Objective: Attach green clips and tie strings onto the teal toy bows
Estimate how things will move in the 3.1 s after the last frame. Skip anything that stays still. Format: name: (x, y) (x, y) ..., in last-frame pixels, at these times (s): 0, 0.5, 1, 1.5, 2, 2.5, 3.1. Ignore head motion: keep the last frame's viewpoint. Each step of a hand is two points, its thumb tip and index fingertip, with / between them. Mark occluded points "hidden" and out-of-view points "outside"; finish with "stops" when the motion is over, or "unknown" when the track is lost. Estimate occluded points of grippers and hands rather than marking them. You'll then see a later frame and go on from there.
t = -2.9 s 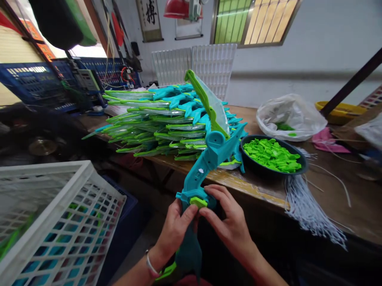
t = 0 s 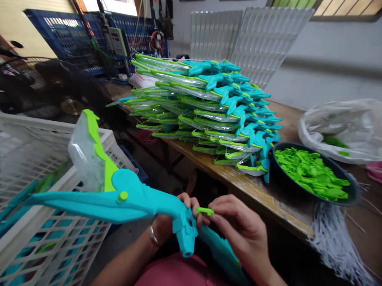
teal toy bow with green tips: (184, 222) (186, 225) (188, 224) (192, 213) hidden hidden (227, 209)
green plastic clip: (205, 211) (195, 219) (199, 221) (201, 207) hidden hidden hidden
left hand: (181, 205)/(188, 207) (187, 207)/(191, 210) (185, 216)/(190, 210) (192, 199)/(192, 202) unknown
right hand: (214, 212)/(212, 213) (200, 231)/(197, 234) (207, 233)/(200, 237) (196, 231)/(201, 211) (212, 234)/(217, 205) (306, 228)/(306, 235) (242, 224)/(235, 224)

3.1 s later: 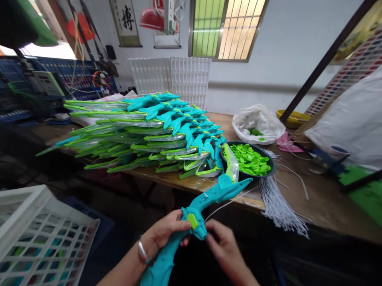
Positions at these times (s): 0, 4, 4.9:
teal toy bow with green tips: (191, 220) (179, 249) (83, 270)
white string: (220, 208) (202, 206) (80, 277)
left hand: (191, 224)/(196, 224) (67, 223)/(99, 219) (51, 280)/(104, 263)
right hand: (208, 228)/(205, 231) (213, 202)/(205, 202) (100, 267)/(84, 273)

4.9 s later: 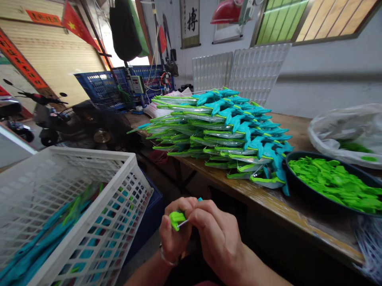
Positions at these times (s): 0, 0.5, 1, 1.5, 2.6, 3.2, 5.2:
teal toy bow with green tips: (178, 219) (178, 220) (177, 217) (177, 214) (177, 212) (176, 213) (187, 218)
white string: (183, 222) (184, 225) (183, 221) (180, 216) (181, 215) (180, 215) (194, 195)
left hand: (163, 215)/(188, 222) (164, 216)/(189, 224) (163, 211)/(187, 221) (163, 209)/(188, 216) (164, 208)/(187, 218) (163, 209)/(187, 217) (186, 197)/(188, 194)
right hand: (196, 223)/(185, 221) (199, 233)/(184, 222) (197, 228)/(184, 217) (191, 224)/(180, 213) (192, 217)/(182, 211) (189, 220)/(179, 215) (205, 192)/(199, 195)

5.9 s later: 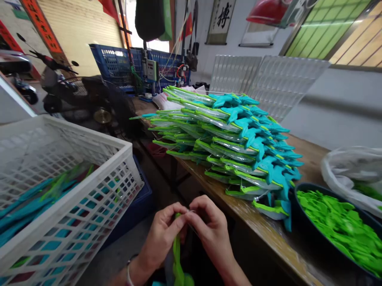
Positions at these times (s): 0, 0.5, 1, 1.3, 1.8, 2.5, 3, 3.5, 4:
teal toy bow with green tips: (179, 272) (177, 270) (176, 279) (176, 284) outside outside outside outside (294, 178)
white string: (188, 213) (190, 227) (190, 233) (188, 237) (188, 244) (189, 251) (195, 260) outside (281, 148)
left hand: (189, 214)/(189, 217) (185, 210)/(184, 219) (187, 214)/(185, 218) (187, 217)/(183, 221) (190, 219)/(186, 224) (188, 220)/(182, 231) (186, 224)/(178, 236) (195, 191)/(182, 201) (243, 155)/(236, 163)
right hand: (187, 211)/(191, 214) (187, 211)/(189, 217) (190, 212)/(191, 218) (191, 219)/(186, 221) (196, 218)/(191, 224) (191, 226)/(190, 233) (209, 239)/(206, 247) (188, 237)/(191, 213) (240, 184)/(237, 178)

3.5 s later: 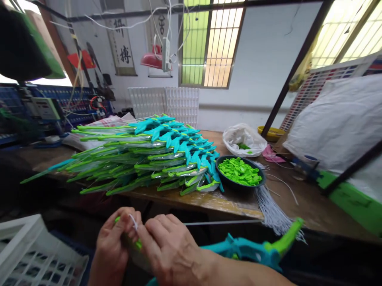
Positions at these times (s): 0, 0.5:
teal toy bow with green tips: (230, 250) (198, 161)
white string: (209, 223) (185, 147)
left hand: (133, 211)/(128, 228) (160, 164)/(161, 170)
right hand: (139, 251)/(137, 231) (179, 182)/(175, 179)

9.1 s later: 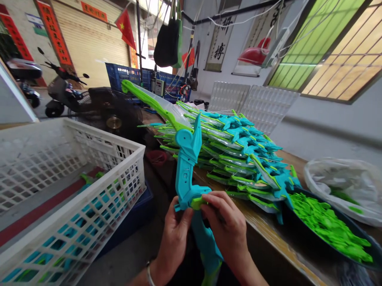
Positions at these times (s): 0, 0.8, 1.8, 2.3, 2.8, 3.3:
teal toy bow with green tips: (191, 199) (194, 204) (162, 178) (173, 190) (187, 246) (185, 254)
green plastic clip: hidden hidden hidden hidden (221, 236) (198, 249)
right hand: (205, 204)/(201, 200) (204, 210)/(204, 197) (309, 206)/(313, 210) (317, 200)/(318, 207) (225, 240)/(220, 220) (200, 265)/(196, 247)

